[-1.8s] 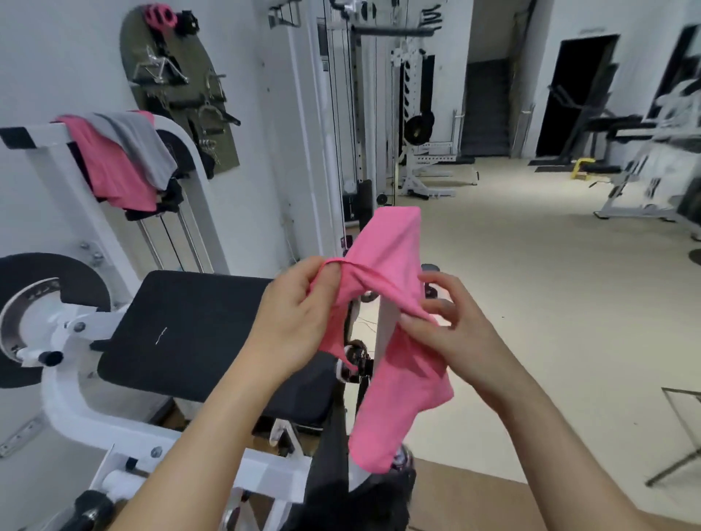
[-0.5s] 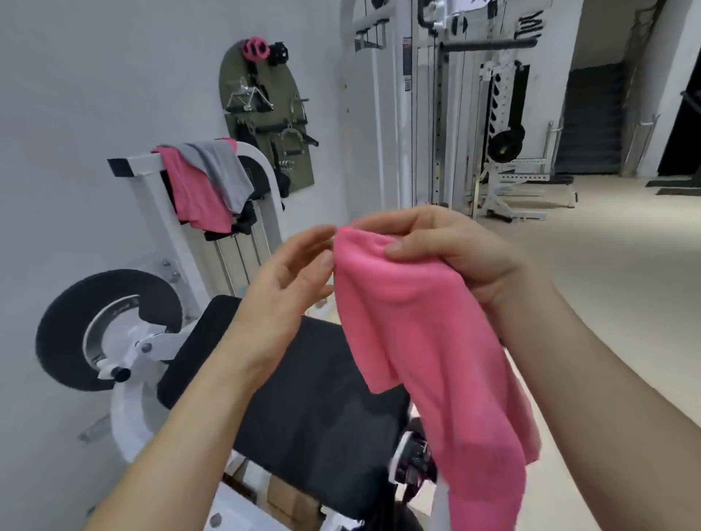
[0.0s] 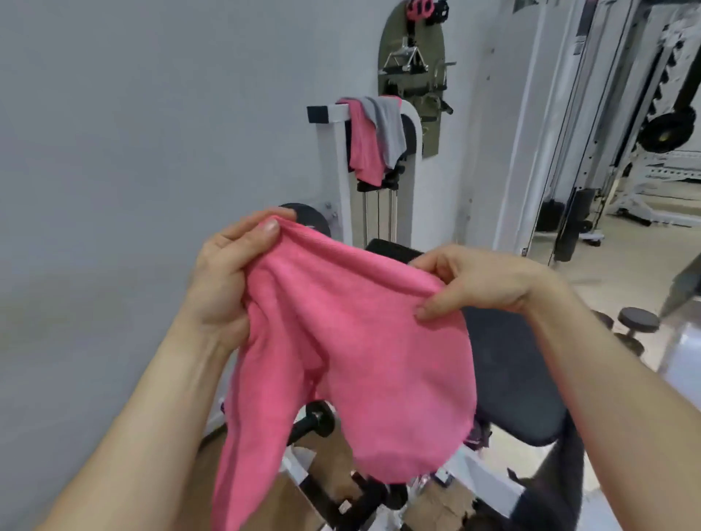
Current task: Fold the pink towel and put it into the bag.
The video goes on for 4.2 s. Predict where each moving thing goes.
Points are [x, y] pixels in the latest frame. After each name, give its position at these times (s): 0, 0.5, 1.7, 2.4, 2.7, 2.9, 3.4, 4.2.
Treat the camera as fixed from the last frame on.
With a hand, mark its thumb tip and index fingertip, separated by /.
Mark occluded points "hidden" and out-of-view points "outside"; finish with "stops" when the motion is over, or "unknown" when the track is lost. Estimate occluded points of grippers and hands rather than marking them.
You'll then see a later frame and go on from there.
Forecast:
pink towel: [356, 345] [218, 385] [373, 320] [408, 301] [411, 301] [414, 303] [412, 283] [446, 315]
left hand: [283, 230]/[296, 223] [142, 398]/[113, 417] [329, 263]/[340, 263] [369, 236]/[376, 236] [384, 267]/[397, 261] [385, 281]/[404, 267] [484, 296]/[489, 301] [525, 289]/[524, 291]
right hand: [417, 321]/[401, 308] [275, 261]/[252, 273] [441, 290]/[449, 294] [467, 271]/[479, 275] [467, 271]/[477, 274] [464, 269]/[481, 266] [507, 314]/[518, 326] [548, 302]/[569, 297]

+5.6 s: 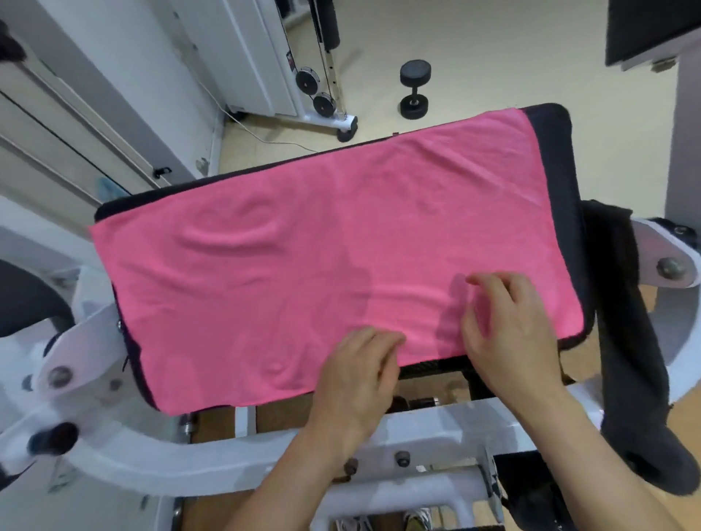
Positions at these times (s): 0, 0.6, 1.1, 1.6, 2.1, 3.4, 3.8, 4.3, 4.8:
pink towel: [340, 257] [338, 270] [310, 276] [322, 273] [392, 258] [453, 257] [447, 258] [446, 271] [290, 462]
left hand: [392, 350]/[402, 337] [173, 383]/[149, 382] [151, 375]/[148, 355] [123, 260]/[119, 231] [224, 173]/[216, 126] [516, 132]/[534, 124] [505, 146]/[512, 137] [391, 171]/[401, 150] outside/[1, 303]
right hand: [474, 311]/[472, 281] [254, 418]/[216, 388] [177, 402]/[183, 385] [153, 367]/[186, 395] [318, 311]/[314, 333] [566, 304]/[561, 292] [548, 305]/[557, 306] [536, 294]/[551, 294] [576, 455]/[551, 434]

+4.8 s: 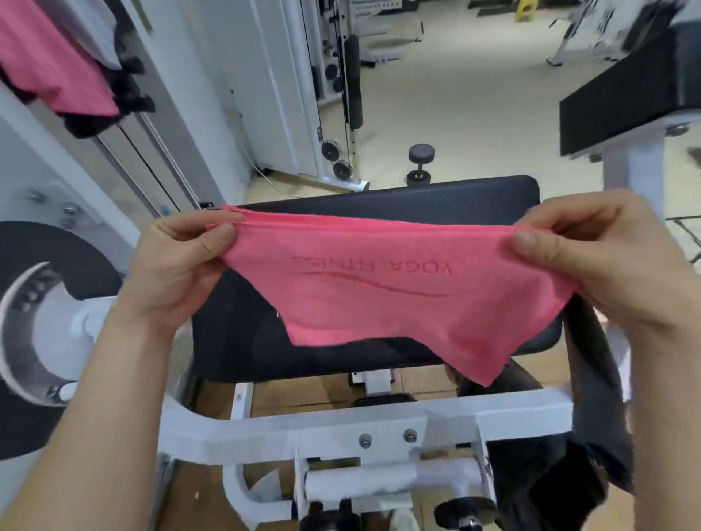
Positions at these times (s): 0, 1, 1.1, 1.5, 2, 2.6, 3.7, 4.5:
pink towel: [400, 279] [375, 307] [375, 305] [368, 299] [361, 274] stops
left hand: [234, 234]/[242, 219] [288, 254]/[287, 255] [285, 248]/[286, 252] [280, 235]/[279, 233] [270, 199]/[266, 195] [281, 353]/[279, 351] [282, 387]/[287, 360] [261, 319]/[274, 309]
right hand: [514, 246]/[507, 247] [422, 240]/[434, 242] [423, 239]/[432, 239] [427, 232]/[431, 227] [417, 184]/[420, 182] [452, 314]/[456, 311] [452, 368]/[442, 339] [453, 298]/[446, 298]

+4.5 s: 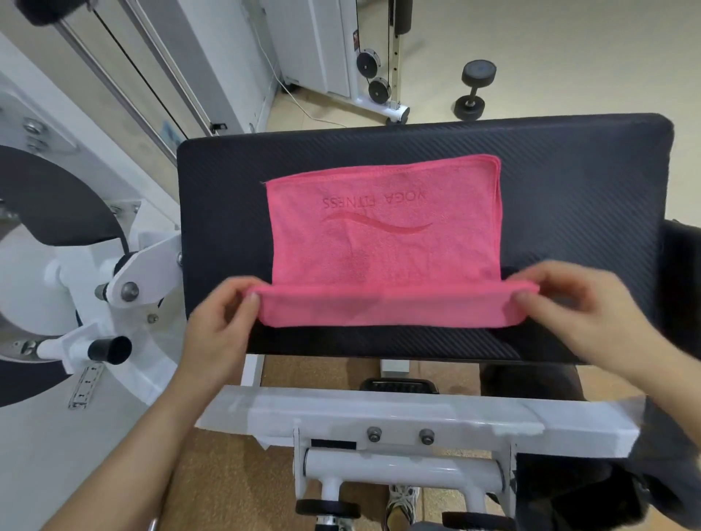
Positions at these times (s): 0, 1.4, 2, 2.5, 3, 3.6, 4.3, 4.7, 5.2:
pink towel: [386, 246] [403, 222] [371, 255] [375, 247] [375, 249] [378, 267] [379, 293] [374, 287] [374, 283]
left hand: [257, 294]/[272, 286] [312, 215]/[304, 213] [326, 330]/[331, 324] [338, 337]/[339, 317] [329, 336]/[332, 330] [361, 368]/[378, 347] [386, 265]/[382, 264] [350, 241]/[352, 234] [345, 225]/[345, 221]
right hand: [513, 295]/[505, 296] [487, 138]/[484, 136] [369, 177]/[373, 166] [418, 212]/[401, 165] [398, 344]/[426, 302] [424, 324]/[415, 296] [386, 300]/[388, 279] [409, 249]/[413, 246] [409, 239]/[411, 233]

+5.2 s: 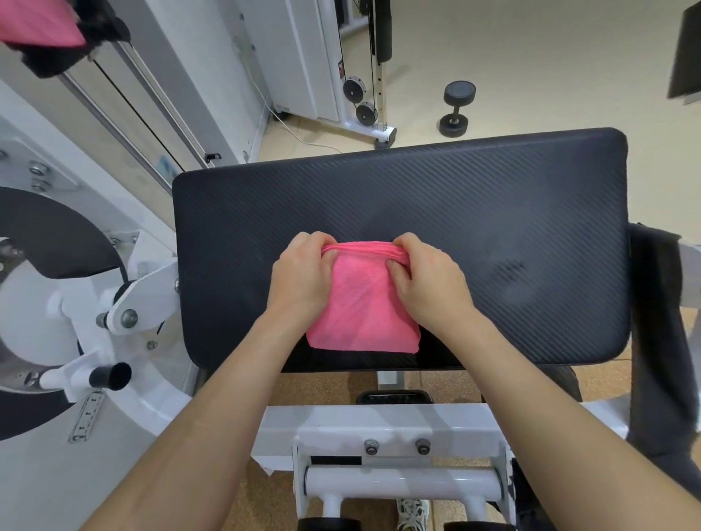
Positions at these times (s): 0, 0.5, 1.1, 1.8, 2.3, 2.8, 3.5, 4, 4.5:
pink towel: [361, 298] [363, 299] [362, 291] [335, 304] [343, 305] [349, 333] [344, 327] [348, 327] [389, 388]
left hand: [331, 245]/[332, 241] [331, 256]/[323, 247] [330, 243]/[339, 250] [319, 311]/[287, 260] [331, 331]/[329, 310] [318, 368]/[325, 360] [317, 306]/[314, 320] [320, 301]/[314, 287] [397, 442]/[382, 369]
right hand: [392, 254]/[393, 249] [390, 260]/[394, 244] [389, 271]/[387, 234] [333, 320]/[331, 277] [346, 379]/[340, 325] [374, 375]/[355, 363] [372, 319]/[371, 315] [366, 326]/[379, 311] [406, 369]/[391, 362]

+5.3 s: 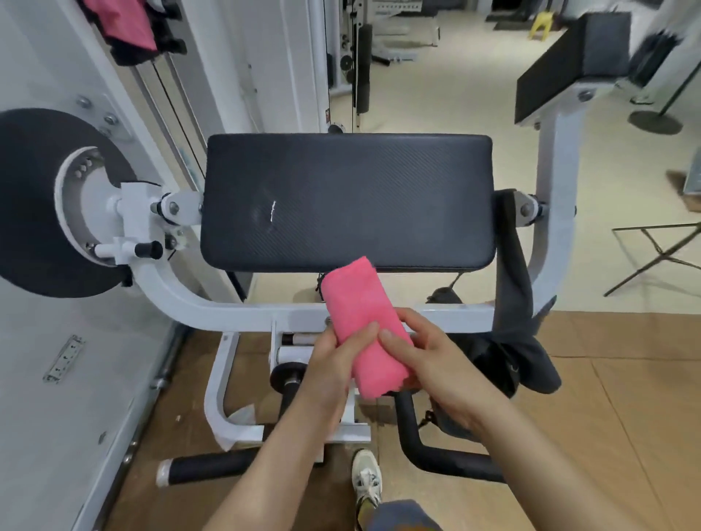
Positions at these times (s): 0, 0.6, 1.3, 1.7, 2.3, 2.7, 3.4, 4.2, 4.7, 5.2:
pink towel: [365, 323] [504, 343] [546, 350] [591, 344] [557, 386] [595, 389] [548, 407] [637, 383] hidden hidden
black fabric bag: [493, 372] [493, 372] [486, 388] [557, 386] [614, 391] [622, 378] [607, 379] [618, 370] [613, 360] [530, 365]
left hand: [378, 321]/[372, 316] [454, 318]/[455, 301] [456, 391]/[442, 388] [502, 349]/[501, 345] [557, 329]/[550, 349] [565, 320]/[557, 355] [540, 319]/[543, 331] [526, 367]/[534, 398] [522, 339]/[524, 324] [453, 359]/[452, 363]
right hand: [379, 330]/[371, 313] [530, 362]/[528, 346] [571, 363]/[550, 347] [613, 348]/[590, 335] [576, 379]/[564, 367] [620, 387]/[593, 374] [561, 394]/[546, 391] [666, 345]/[668, 323] [683, 352]/[675, 342] [604, 385]/[594, 391]

